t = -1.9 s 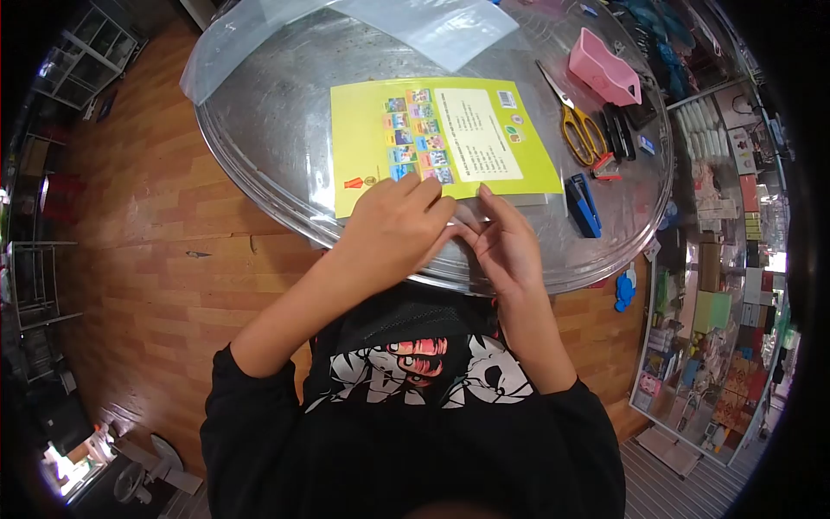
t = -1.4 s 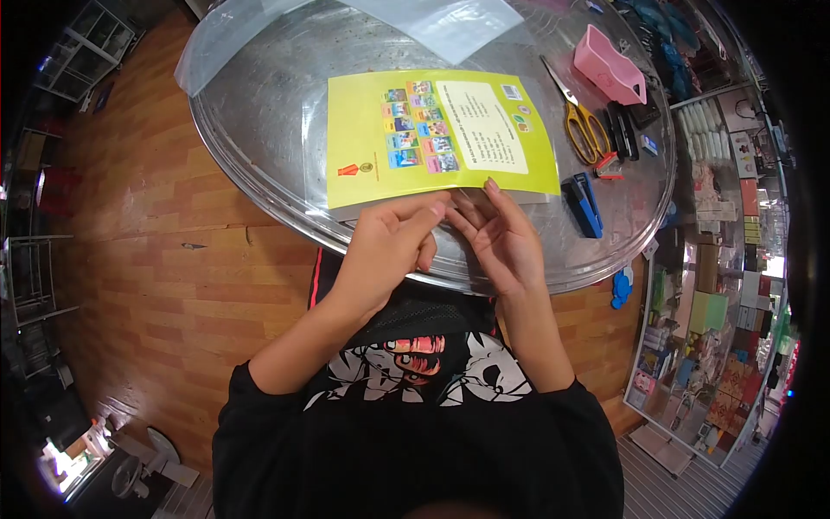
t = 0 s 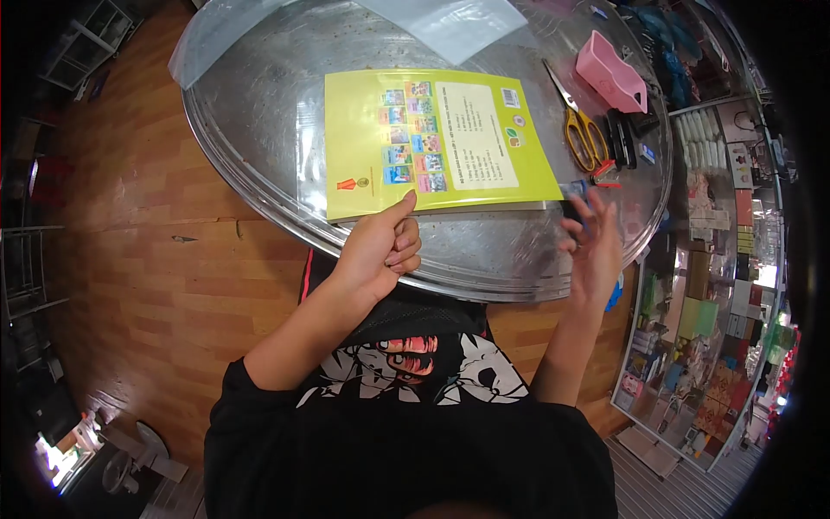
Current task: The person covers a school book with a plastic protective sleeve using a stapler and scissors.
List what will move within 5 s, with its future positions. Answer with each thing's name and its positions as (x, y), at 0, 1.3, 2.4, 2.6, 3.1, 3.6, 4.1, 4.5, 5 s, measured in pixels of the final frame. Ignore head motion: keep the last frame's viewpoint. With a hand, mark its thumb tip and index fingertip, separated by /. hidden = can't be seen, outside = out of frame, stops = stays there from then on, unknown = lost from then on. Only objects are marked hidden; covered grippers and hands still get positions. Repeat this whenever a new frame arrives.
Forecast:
yellow-green school book in clear sleeve: (436, 140) (429, 147) (424, 161) (421, 170) (425, 180) (424, 183) (427, 186) (424, 184) (420, 163)
blue stapler: (575, 205) (575, 205) (604, 220) (546, 230) (472, 226) (473, 222) (470, 220) (461, 219) (461, 221)
left hand: (413, 195)/(414, 204) (422, 197)/(423, 206) (419, 195)/(419, 211) (417, 190)/(422, 207) (420, 189)/(431, 201) (418, 183)/(429, 196) (420, 189)/(436, 197) (420, 187)/(431, 202) (417, 203)/(430, 218)
right hand: (603, 205)/(583, 196) (500, 194)/(492, 215) (616, 192)/(607, 193) (565, 188)/(529, 202) (469, 193)/(462, 209) (478, 182)/(463, 208) (473, 184)/(461, 204) (465, 184)/(456, 197) (465, 184)/(456, 193)

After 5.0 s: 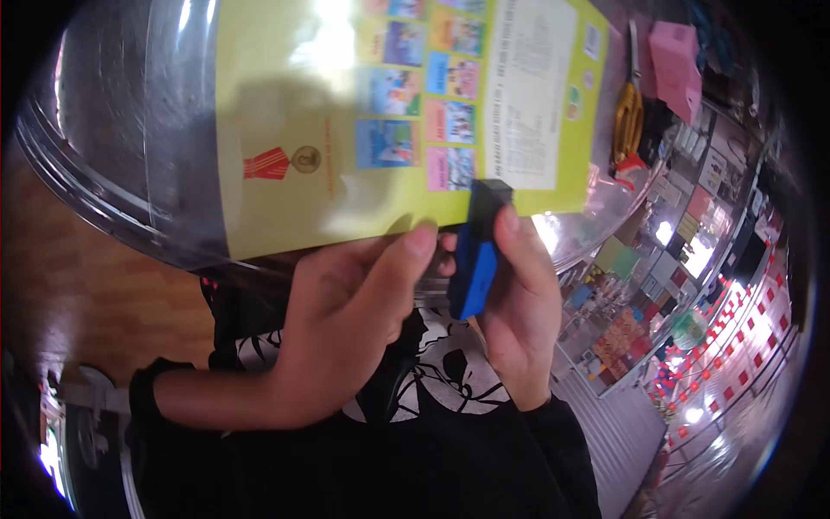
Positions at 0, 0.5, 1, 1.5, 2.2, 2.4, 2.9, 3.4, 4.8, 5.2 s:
yellow-green school book in clear sleeve: (418, 104) (448, 52) (445, 41) stops
blue stapler: (477, 253) (495, 299) (615, 237) (613, 275) (527, 411) (515, 398) (450, 437) (476, 473) (462, 417) (467, 440)
left hand: (427, 252)/(440, 267) (419, 270)/(444, 214) (420, 264)/(434, 218) (435, 269)/(478, 235) (483, 363)/(508, 309) (479, 358)/(479, 318) (442, 367)/(475, 329) (482, 403)/(495, 366) (470, 336)/(462, 313) (470, 347)/(480, 320)
right hand: (511, 207)/(476, 190) (512, 220)/(476, 205) (636, 208)/(620, 198) (637, 249)/(626, 233) (504, 399)/(543, 375) (476, 389)/(518, 364) (475, 450)/(495, 433) (499, 399)/(528, 406) (459, 383)/(476, 381) (441, 413)/(457, 421)

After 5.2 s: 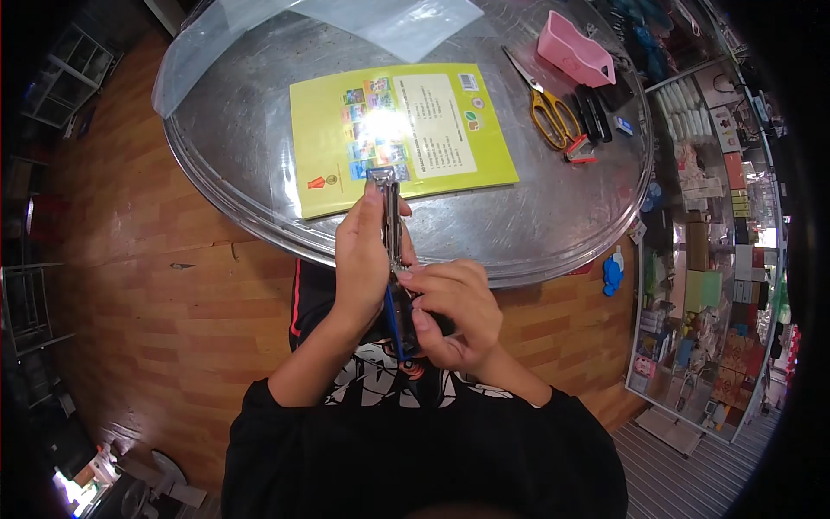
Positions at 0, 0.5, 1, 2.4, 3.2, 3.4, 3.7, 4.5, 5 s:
blue stapler: (394, 262) (386, 248) (373, 246) (375, 232) (381, 233) (382, 236) (383, 238) stops
pink plastic basket: (575, 52) (575, 52) (544, 16) (383, 123) (376, 120) (378, 120) (374, 119) (369, 113) (365, 111)
small clear bag with staple box: hidden hidden hidden (365, 144) (376, 142) (379, 142) (380, 149) (382, 141) (378, 139)
left hand: (368, 186)/(406, 212) (347, 172)/(392, 187) (345, 174)/(381, 195) (369, 198)/(413, 247) (389, 205)/(417, 232) (391, 206)/(418, 232) (381, 204)/(423, 241) (385, 204)/(426, 243) (388, 207)/(427, 241)
right hand: (414, 310)/(419, 300) (581, 106)/(587, 91) (560, 54)/(558, 44) (375, 142)/(361, 127) (371, 150)/(358, 132) (375, 142)/(368, 125) (375, 131)/(363, 116) (373, 125)/(356, 108) (369, 114)/(356, 102)

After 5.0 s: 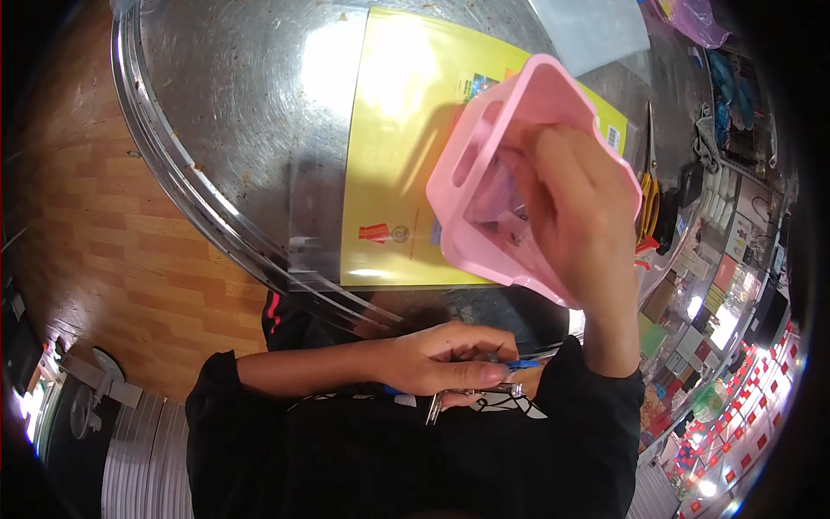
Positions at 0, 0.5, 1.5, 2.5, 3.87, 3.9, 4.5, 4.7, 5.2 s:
blue stapler: (469, 389) (470, 387) (471, 384) (468, 377) (460, 363) (460, 363) (450, 359) (450, 354) (449, 362)
strip of staples: hidden hidden (548, 168) (582, 188) (564, 353) (552, 363) (510, 340) (513, 340) (486, 367)
small clear bag with staple box: (501, 201) (495, 199) (529, 192) stops
left hand: (500, 379)/(506, 386) (507, 370)/(513, 382) (507, 367)/(507, 383) (504, 348)/(510, 358) (490, 304)/(505, 336) (487, 303)/(504, 337) (484, 289)/(504, 333) (480, 278)/(506, 332) (489, 292)/(505, 332)
right hand: (518, 171)/(514, 141) (520, 167)/(518, 150) (572, 192)/(558, 178) (588, 209)/(604, 129) (579, 362)/(588, 340) (566, 373)/(575, 355) (506, 353)/(522, 333) (513, 354)/(525, 329) (493, 373)/(499, 360)

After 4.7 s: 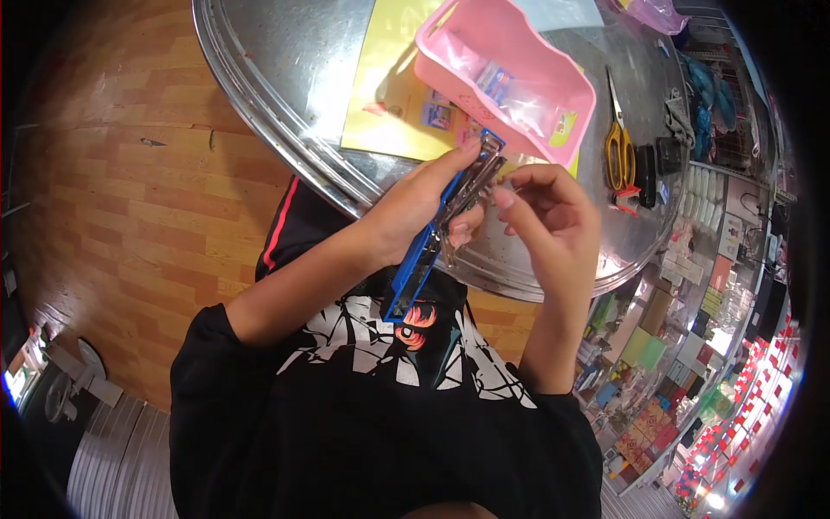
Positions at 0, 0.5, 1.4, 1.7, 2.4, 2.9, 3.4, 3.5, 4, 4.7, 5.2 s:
blue stapler: (442, 226) (442, 230) (438, 226) (434, 224) (438, 233) (437, 236) (455, 241) (456, 241) (479, 220) (540, 226) (602, 266)
strip of staples: (501, 186) (478, 209) (468, 178) hidden hidden hidden hidden hidden hidden hidden hidden
left hand: (463, 140)/(495, 195) (471, 139)/(493, 189) (464, 133)/(495, 180) (457, 126)/(490, 175) (468, 134)/(495, 181) (464, 134)/(497, 179) (488, 154)/(507, 194) (489, 153)/(511, 197) (462, 134)/(502, 171) (502, 222)/(511, 240) (464, 101)/(484, 64)
right hand: (503, 195)/(510, 178) (487, 216)/(490, 198) (472, 191)/(473, 182) (473, 195)/(480, 177) (450, 252)/(463, 223) (454, 256)/(489, 190) (497, 211)/(518, 178) (498, 207)/(519, 177) (467, 285)/(471, 266) (521, 240)/(530, 184) (617, 259)/(602, 207)

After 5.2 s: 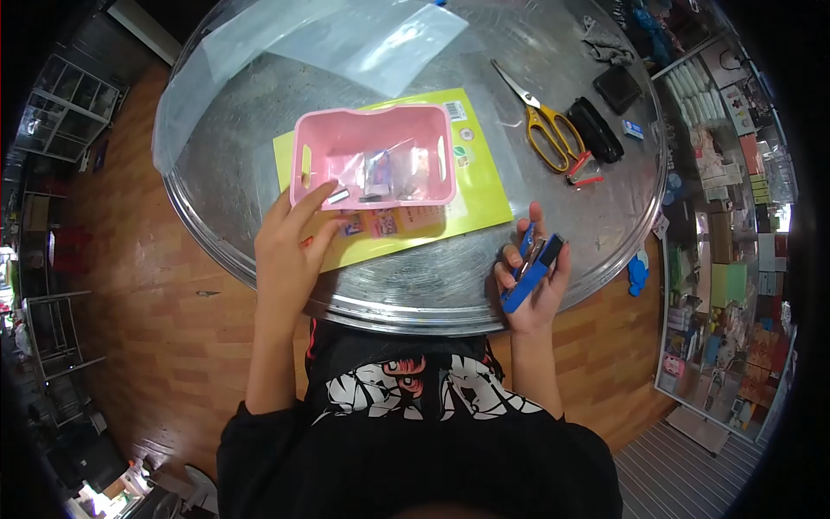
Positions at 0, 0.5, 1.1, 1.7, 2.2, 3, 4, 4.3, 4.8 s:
yellow-green school book in clear sleeve: (396, 214) (396, 214) (390, 178) (384, 180) (380, 177) (381, 178) stops
blue stapler: (530, 270) (531, 281) (575, 259) (547, 237) stops
pink plastic basket: (373, 158) (515, 28) (569, 37) stops
left hand: (334, 218)/(327, 186) (486, 39)/(476, 12) (369, 267)/(367, 232) (372, 272)/(393, 258) (371, 265)/(392, 258) (367, 244)/(373, 259) (375, 240)/(375, 270) (374, 239)/(373, 275) (371, 239)/(379, 269)
right hand: (571, 246)/(533, 205) (574, 252)/(537, 211) (582, 235)/(591, 215) (518, 225)/(530, 195) (438, 244)/(421, 224) (429, 245)/(422, 243) (507, 211)/(504, 223) (519, 223)/(523, 215) (456, 233)/(445, 256)

